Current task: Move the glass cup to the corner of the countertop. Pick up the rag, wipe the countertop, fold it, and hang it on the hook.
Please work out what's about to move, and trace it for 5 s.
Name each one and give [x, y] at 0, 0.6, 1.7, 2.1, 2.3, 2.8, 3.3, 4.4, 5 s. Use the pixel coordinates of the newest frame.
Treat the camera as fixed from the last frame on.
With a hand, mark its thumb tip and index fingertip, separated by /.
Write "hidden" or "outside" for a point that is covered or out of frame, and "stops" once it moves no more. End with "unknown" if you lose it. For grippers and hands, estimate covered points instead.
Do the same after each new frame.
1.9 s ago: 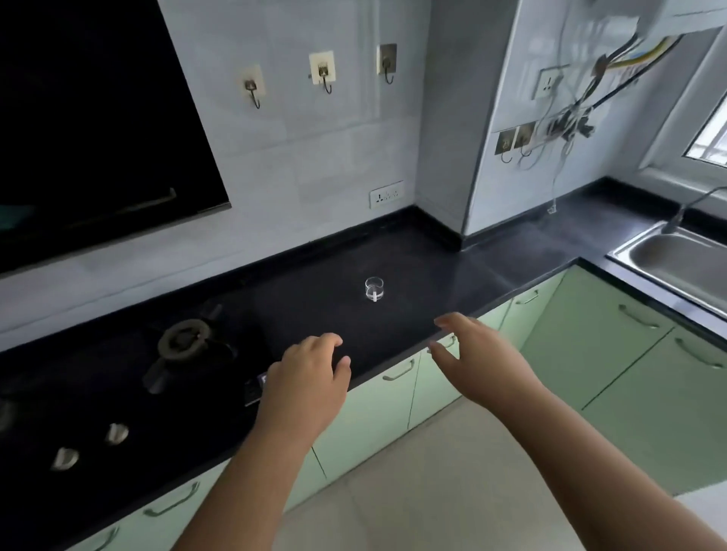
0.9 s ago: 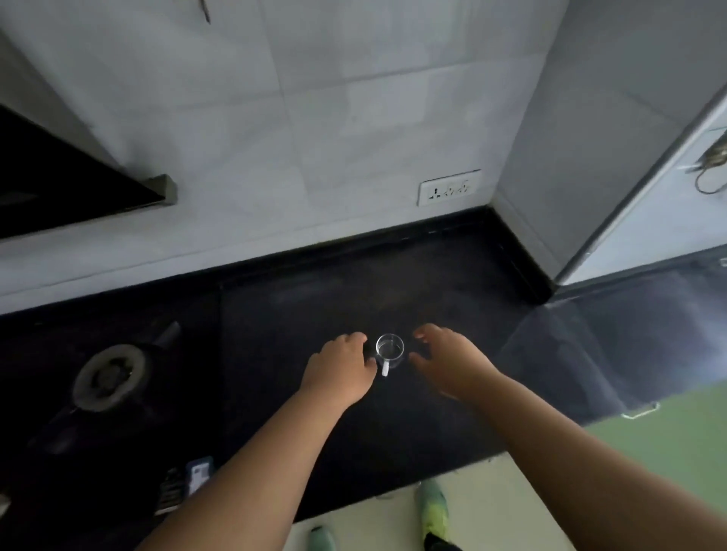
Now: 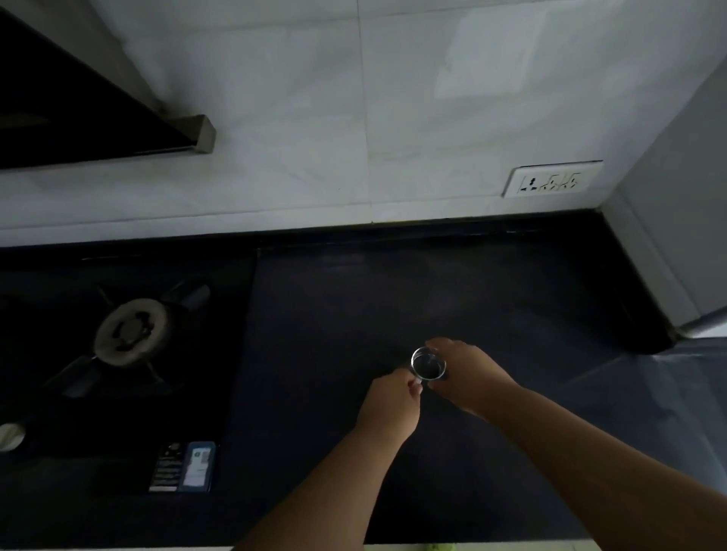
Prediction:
small clear glass cup: [428, 365] [326, 280] [272, 251] stops
left hand: [417, 379]/[416, 386] [312, 294]/[314, 301] [258, 261]/[260, 264] [276, 273]/[268, 257] [292, 292]/[285, 277] [209, 398]/[194, 375] unknown
right hand: [429, 381]/[425, 363] [323, 298]/[326, 271] [269, 264]/[280, 233] [292, 270]/[303, 242] [321, 291]/[331, 265] [250, 389]/[251, 339] outside unknown

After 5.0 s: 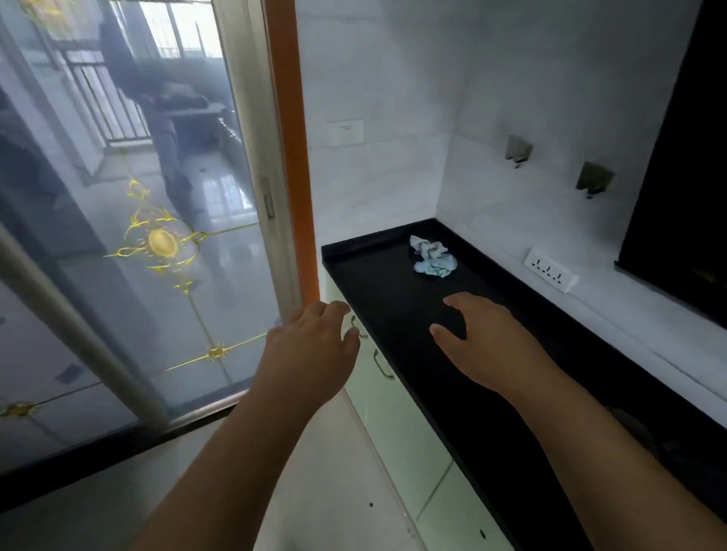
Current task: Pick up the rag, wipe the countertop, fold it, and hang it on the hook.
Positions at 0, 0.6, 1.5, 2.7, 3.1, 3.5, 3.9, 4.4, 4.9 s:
light blue polka-dot rag: [433, 258] [433, 258] [435, 253] [453, 251] [469, 252] [499, 260] [541, 331] outside hidden
left hand: [357, 328]/[346, 308] [373, 236]/[372, 231] [424, 260]/[429, 259] [431, 242]/[452, 232] [461, 222]/[473, 220] [482, 221]/[500, 220] [524, 275]/[548, 274] [629, 528]/outside unknown
right hand: [432, 325]/[446, 296] [413, 251]/[431, 243] [439, 248]/[454, 248] [459, 215]/[461, 217] [477, 223]/[478, 225] [475, 239]/[498, 236] [523, 306]/[540, 309] outside unknown

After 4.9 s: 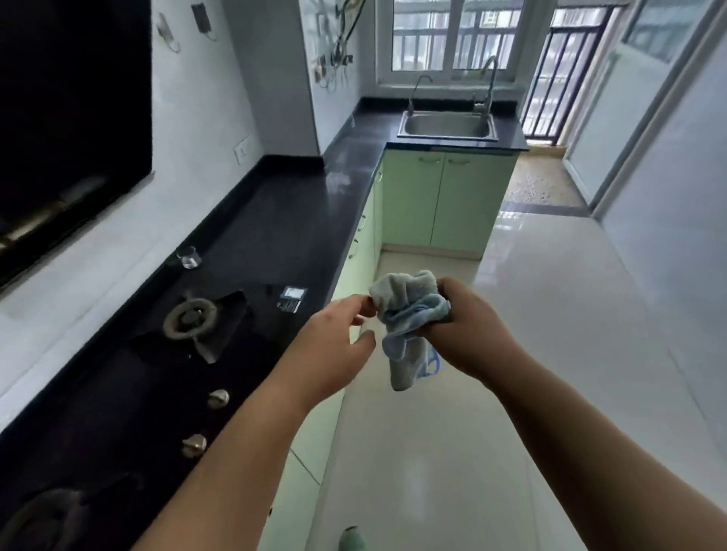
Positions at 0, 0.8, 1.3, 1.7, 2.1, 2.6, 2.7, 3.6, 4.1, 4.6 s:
light blue polka-dot rag: [408, 317] [452, 160] [384, 136] [349, 125] [326, 128] [311, 139] [311, 137] [303, 114] [286, 112] [297, 120]
left hand: [371, 328]/[381, 305] [437, 159]/[440, 162] [370, 127]/[372, 137] [353, 117]/[330, 110] [326, 130]/[323, 124] [294, 134]/[296, 137] [291, 136]/[293, 133] [295, 92]/[297, 76] [284, 93]/[275, 79] [300, 116]/[290, 86]
right hand: [407, 321]/[420, 299] [456, 164]/[459, 156] [386, 137]/[392, 131] [349, 128]/[356, 124] [327, 127]/[326, 125] [318, 134]/[319, 135] [318, 130]/[318, 131] [310, 134]/[311, 139] [318, 144]/[310, 145] [312, 137]/[311, 140]

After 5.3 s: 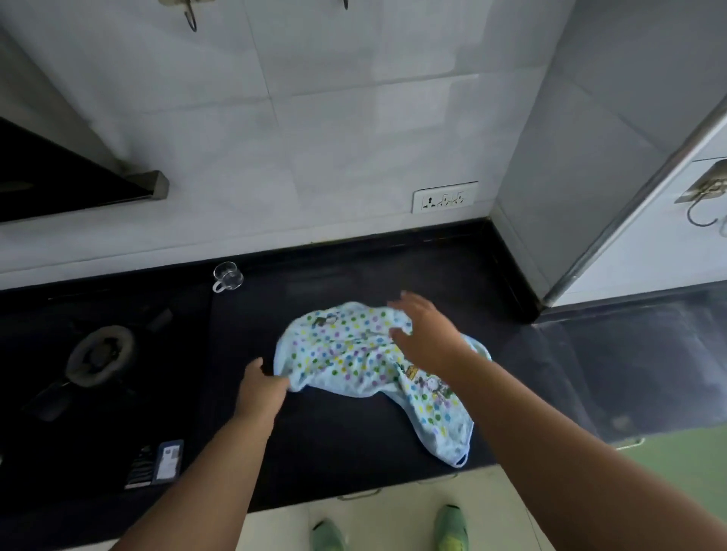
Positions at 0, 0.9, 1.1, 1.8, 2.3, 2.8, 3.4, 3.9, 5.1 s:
light blue polka-dot rag: [375, 358] [375, 378] [375, 378] [387, 386] [379, 389] [379, 385] [389, 370] [390, 307] [430, 379]
left hand: [288, 377]/[272, 353] [349, 402]/[338, 372] [366, 373]/[349, 337] [323, 350]/[314, 351] [327, 355]/[314, 338] [356, 378]/[349, 349] [379, 379]/[371, 347] [378, 306]/[373, 283] [418, 391]/[410, 357]
right hand: [393, 327]/[389, 297] [435, 397]/[428, 361] [390, 376]/[407, 337] [387, 387]/[417, 342] [370, 385]/[382, 347] [365, 380]/[380, 340] [387, 361]/[405, 327] [386, 298]/[403, 273] [426, 365]/[448, 335]

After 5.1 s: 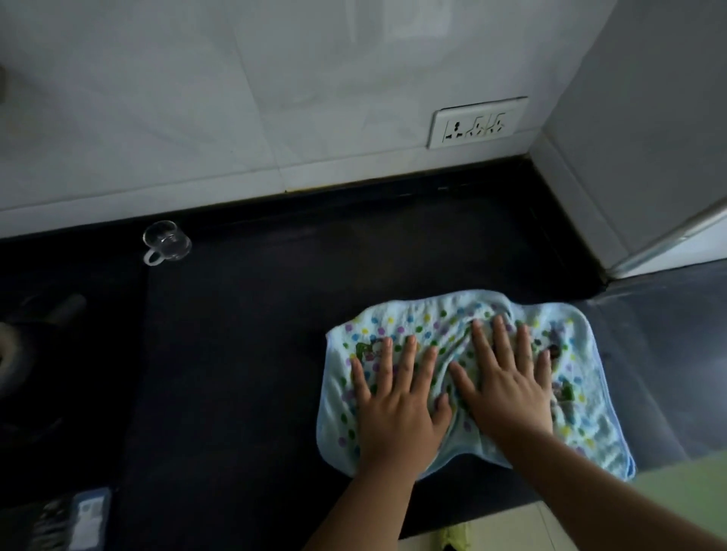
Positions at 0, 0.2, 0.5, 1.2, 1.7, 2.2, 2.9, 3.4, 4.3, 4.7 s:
light blue polka-dot rag: [460, 381] [417, 410] [350, 425] [379, 278] [397, 370] [406, 396] [469, 395] [481, 238] [390, 78] outside
left hand: [444, 398]/[430, 350] [392, 432]/[381, 383] [329, 438]/[306, 391] [374, 277]/[352, 242] [388, 394]/[366, 348] [392, 371]/[377, 319] [450, 326]/[435, 314] [610, 45]/outside unknown
right hand: [455, 363]/[483, 319] [409, 395]/[437, 347] [334, 419]/[351, 364] [385, 267]/[399, 230] [402, 361]/[420, 312] [406, 398]/[416, 338] [446, 376]/[448, 334] [558, 253]/[504, 277] [549, 148]/[528, 95] outside

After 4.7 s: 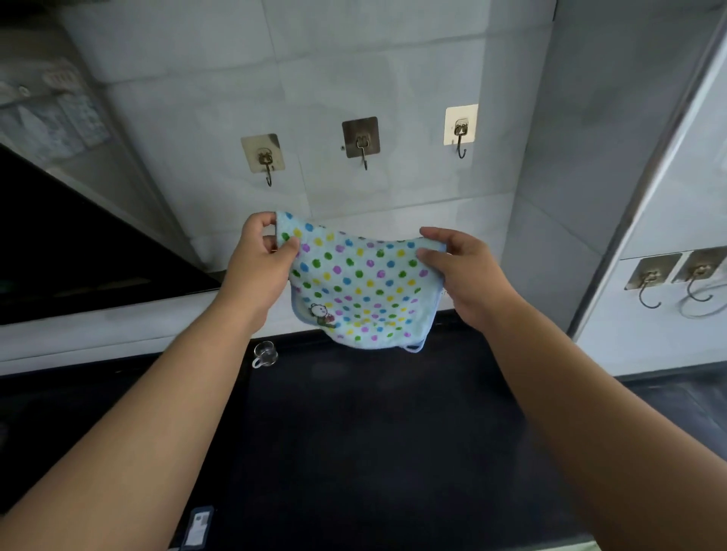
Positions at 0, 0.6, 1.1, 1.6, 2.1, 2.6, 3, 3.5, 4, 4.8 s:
light blue polka-dot rag: [363, 286] [364, 274] [361, 279] [361, 309] [365, 343] [368, 351] [381, 436] [382, 455] [381, 452] [380, 412]
left hand: [295, 236]/[286, 217] [287, 240]/[275, 227] [282, 233]/[279, 222] [295, 278]/[298, 268] [301, 316]/[302, 314] [305, 346]/[315, 341] [329, 473]/[330, 476] [322, 434]/[325, 429] [351, 510]/[365, 493] [349, 383]/[357, 373]
right hand: [419, 257]/[420, 235] [433, 225]/[433, 192] [423, 217]/[430, 202] [425, 270]/[417, 257] [426, 302]/[422, 304] [428, 334]/[423, 333] [440, 449]/[436, 451] [434, 426]/[428, 420] [430, 488]/[418, 482] [417, 411]/[409, 400]

